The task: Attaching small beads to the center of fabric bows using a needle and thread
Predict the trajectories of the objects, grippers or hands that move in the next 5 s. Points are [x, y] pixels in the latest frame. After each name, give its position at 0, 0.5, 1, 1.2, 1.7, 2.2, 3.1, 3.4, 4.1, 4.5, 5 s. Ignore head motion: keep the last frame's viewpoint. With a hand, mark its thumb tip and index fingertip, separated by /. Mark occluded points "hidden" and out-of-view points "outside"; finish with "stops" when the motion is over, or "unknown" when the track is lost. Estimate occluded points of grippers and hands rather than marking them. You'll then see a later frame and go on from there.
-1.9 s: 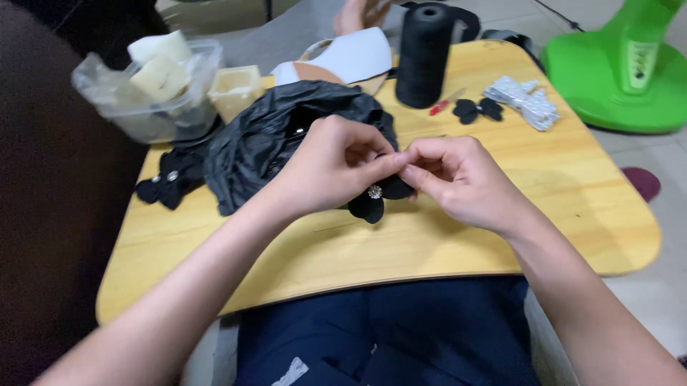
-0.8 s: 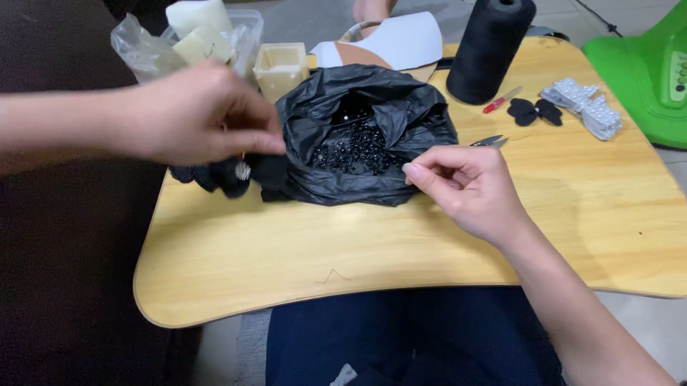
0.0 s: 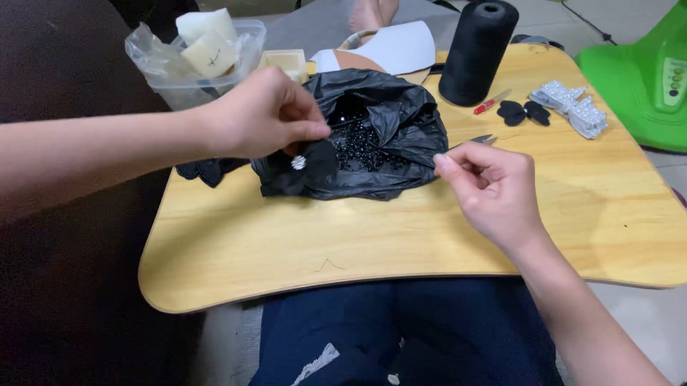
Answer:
black fabric bow with rhinestone center: [298, 163] [295, 181] [297, 183] [293, 180] [296, 182] [303, 194] [297, 189] [312, 192] [289, 197] [294, 198] [294, 230]
sewing needle with black thread: [434, 157] [470, 131] [461, 105] [452, 120] [388, 142] [334, 161] hidden hidden hidden hidden hidden
left hand: [321, 139]/[322, 141] [315, 155]/[314, 156] [319, 155]/[315, 158] [315, 153]/[309, 155] [320, 153]/[318, 156] [332, 160]/[327, 163] [335, 159]/[332, 163] [344, 153]/[338, 160] [312, 171]/[308, 169] [312, 170]/[310, 170] [304, 203]/[295, 208]
right hand: [440, 163]/[438, 175] [477, 138]/[475, 142] [472, 105]/[457, 123] [456, 121]/[455, 137] [428, 128]/[420, 137] [340, 167]/[340, 182] [359, 174]/[338, 187] [379, 133]/[381, 183] [382, 139]/[390, 109] [412, 135]/[417, 114] [382, 156]/[388, 133]

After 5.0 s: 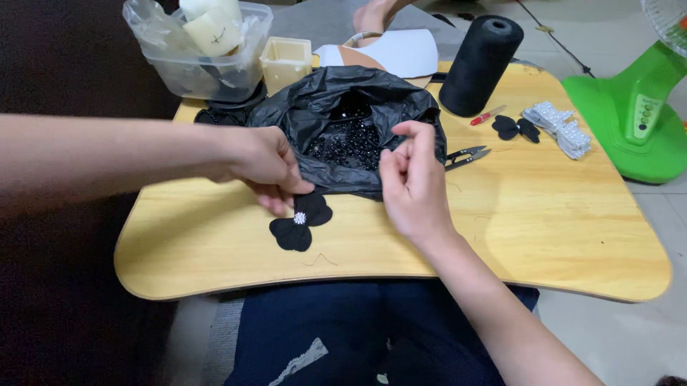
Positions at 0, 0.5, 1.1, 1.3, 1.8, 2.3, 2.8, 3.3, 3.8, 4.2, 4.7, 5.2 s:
black fabric bow with rhinestone center: [299, 219] [295, 236] stops
sewing needle with black thread: hidden hidden [376, 151] [374, 152] [373, 160] [352, 161] [345, 180] [354, 188] stops
left hand: [305, 195]/[295, 200] [265, 183]/[257, 186] [272, 197]/[271, 192] [298, 188]/[308, 170] [302, 196]/[299, 196] [339, 201]/[326, 166] [333, 199]/[322, 197] [322, 190]/[316, 190] stops
right hand: [388, 154]/[396, 132] [388, 155]/[383, 140] [387, 147]/[383, 149] [382, 152]/[378, 163] [388, 160]/[378, 160] [369, 175]/[364, 170] [361, 190]/[358, 182] [369, 194]/[360, 192] stops

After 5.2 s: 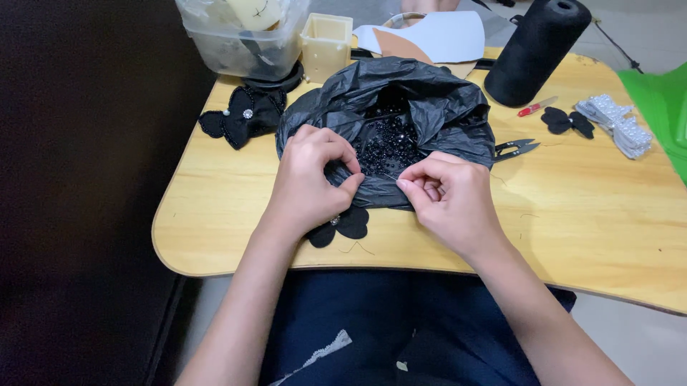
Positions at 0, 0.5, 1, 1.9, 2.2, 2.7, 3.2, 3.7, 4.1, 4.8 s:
sewing needle with black thread: [391, 178] [387, 177] [382, 174] [382, 166] [381, 171] [382, 174] [382, 167] [386, 169] [390, 171] [401, 168]
right hand: [406, 184]/[402, 183] [400, 180]/[391, 169] [392, 177]/[384, 177] [396, 172]/[384, 173] [395, 175]/[385, 176] [393, 175]/[385, 177] [396, 172]/[386, 172] [396, 171]/[389, 174] [401, 173]/[394, 175] [412, 168]/[404, 171]

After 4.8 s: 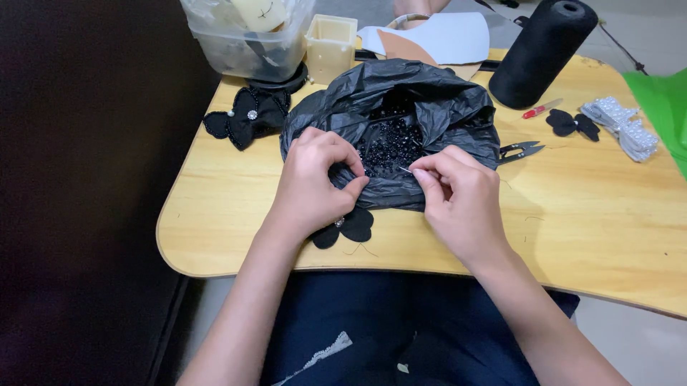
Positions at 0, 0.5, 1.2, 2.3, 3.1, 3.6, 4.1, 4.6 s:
sewing needle with black thread: [406, 169] [399, 173] [411, 163] [407, 169] [408, 108] [403, 153] [393, 133] [422, 129]
left hand: [359, 181]/[357, 179] [360, 181]/[358, 179] [359, 182]/[356, 180] [360, 181]/[358, 179] [393, 125]/[395, 128] [404, 149]/[421, 147] [385, 137]/[401, 160] [415, 164]/[416, 180]
right hand: [416, 170]/[408, 173] [409, 174]/[402, 177] [423, 165]/[416, 169] [416, 178]/[402, 168] [422, 124]/[415, 111] [396, 163]/[398, 155] [392, 142]/[398, 127] [432, 118]/[420, 132]

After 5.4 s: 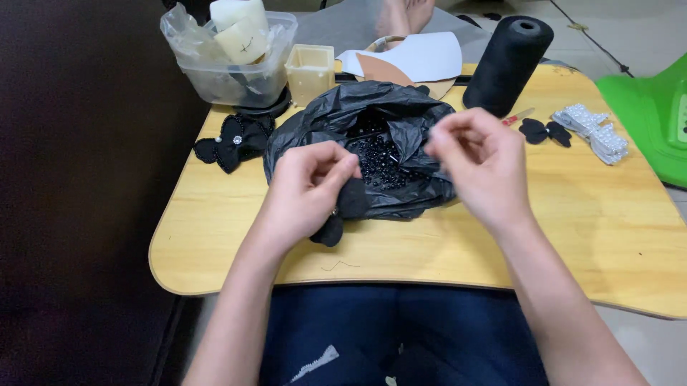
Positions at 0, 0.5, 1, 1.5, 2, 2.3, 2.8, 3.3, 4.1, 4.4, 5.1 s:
black fabric bow with rhinestone center: [336, 211] [351, 223] [348, 208] [368, 192] [374, 192] [379, 190] [387, 189] [380, 192] [256, 194] [237, 197] [263, 210]
sewing needle with black thread: [427, 133] [402, 146] [376, 160] [378, 157] [374, 156] [375, 153] [381, 150] [371, 152] [371, 155] [371, 154] [411, 156]
left hand: [351, 163]/[359, 176] [368, 178]/[370, 195] [358, 190]/[359, 186] [359, 168]/[361, 159] [368, 165]/[366, 152] [366, 165]/[370, 160] [373, 161]/[378, 157] [366, 164]/[370, 159] [236, 173]/[241, 168] [209, 175]/[211, 169] [243, 185]/[244, 179]
right hand: [435, 132]/[433, 131] [366, 158]/[356, 164] [379, 165]/[382, 183] [385, 160]/[382, 160] [383, 159]/[383, 152] [387, 160]/[388, 157] [393, 156]/[396, 148] [386, 166]/[378, 153] [385, 160]/[382, 162] [390, 158]/[380, 163] [425, 156]/[416, 162]

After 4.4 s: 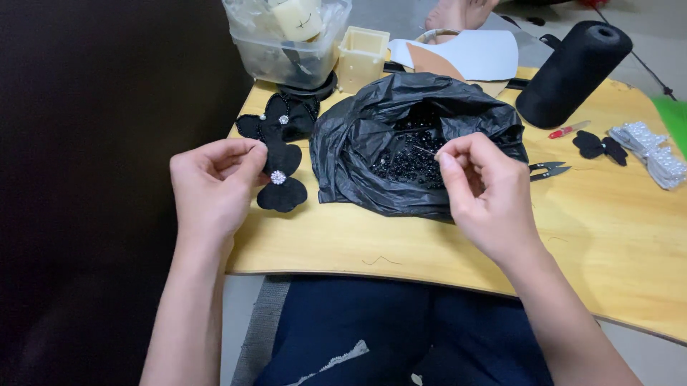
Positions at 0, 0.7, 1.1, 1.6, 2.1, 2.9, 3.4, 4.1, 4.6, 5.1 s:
black fabric bow with rhinestone center: [278, 178] [303, 195] [323, 196] [363, 190] [311, 184] [319, 181] [372, 182] [387, 184] [394, 183] [402, 192]
sewing needle with black thread: [428, 151] [463, 158] [468, 139] [438, 146] [403, 155] [395, 151] [389, 148] [388, 156] [394, 155] [407, 140]
left hand: [257, 151]/[260, 146] [290, 166]/[290, 161] [312, 166]/[313, 161] [350, 163]/[357, 156] [297, 153]/[301, 145] [305, 149]/[306, 141] [360, 155]/[362, 146] [376, 159]/[377, 147] [384, 160]/[382, 146] [408, 165]/[410, 154]
right hand: [449, 157]/[437, 162] [479, 160]/[468, 165] [481, 142]/[472, 145] [365, 188]/[364, 175] [413, 150]/[402, 162] [500, 111]/[480, 130] [396, 169]/[391, 171] [402, 178]/[391, 170] [405, 174]/[394, 169] [426, 153]/[431, 152]

